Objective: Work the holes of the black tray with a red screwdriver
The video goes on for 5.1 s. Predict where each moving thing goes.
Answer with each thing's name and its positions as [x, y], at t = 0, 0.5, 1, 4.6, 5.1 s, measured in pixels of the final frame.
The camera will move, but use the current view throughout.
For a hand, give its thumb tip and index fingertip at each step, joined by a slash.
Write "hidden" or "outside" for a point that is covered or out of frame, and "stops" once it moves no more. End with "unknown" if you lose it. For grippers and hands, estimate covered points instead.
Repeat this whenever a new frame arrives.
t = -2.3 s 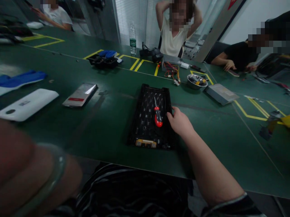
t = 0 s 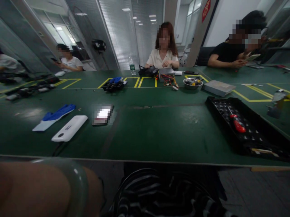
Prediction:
black plastic tray: [240, 128] [240, 128] [240, 128] [240, 128] [234, 129]
small amber circuit board: [264, 152] [264, 152] [264, 152] [265, 132] [173, 119]

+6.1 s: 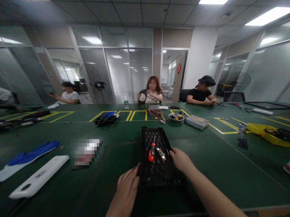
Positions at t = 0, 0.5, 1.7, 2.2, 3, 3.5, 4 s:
small amber circuit board: [161, 154] [161, 154] [159, 153] [162, 148] [162, 148] [155, 180] [153, 179]
left hand: [136, 178]/[140, 165] [134, 174]/[141, 168] [151, 186]/[146, 180] [150, 183]/[151, 181] [151, 168]/[151, 167] [148, 151]/[148, 154] [149, 152]/[151, 153]

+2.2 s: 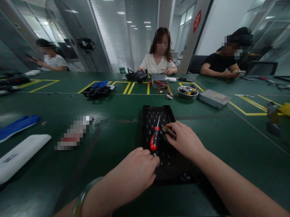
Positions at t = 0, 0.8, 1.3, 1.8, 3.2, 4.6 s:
small amber circuit board: [169, 131] [170, 131] [161, 172] [157, 172] [158, 176] [161, 178]
left hand: [154, 174]/[154, 171] [155, 155]/[155, 154] [151, 135]/[151, 137] [153, 136]/[155, 136] [153, 135]/[156, 135] [150, 144]/[150, 144]
right hand: [168, 134]/[166, 128] [167, 134]/[165, 129] [164, 178]/[156, 171] [156, 181]/[151, 176] [163, 174]/[159, 177] [167, 141]/[155, 138]

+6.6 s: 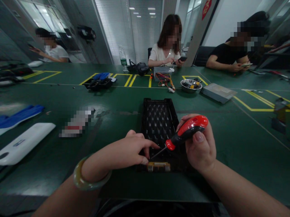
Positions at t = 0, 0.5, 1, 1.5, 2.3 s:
red and black screwdriver: [182, 134] [179, 138] [179, 138] [179, 139] [176, 133]
left hand: [147, 162]/[160, 150] [147, 161]/[158, 155] [147, 159]/[158, 153] [146, 155]/[156, 152] [147, 160]/[156, 154]
right hand: [193, 132]/[184, 120] [190, 138]/[183, 122] [189, 139]/[183, 123] [189, 141]/[183, 123] [183, 128]/[179, 120]

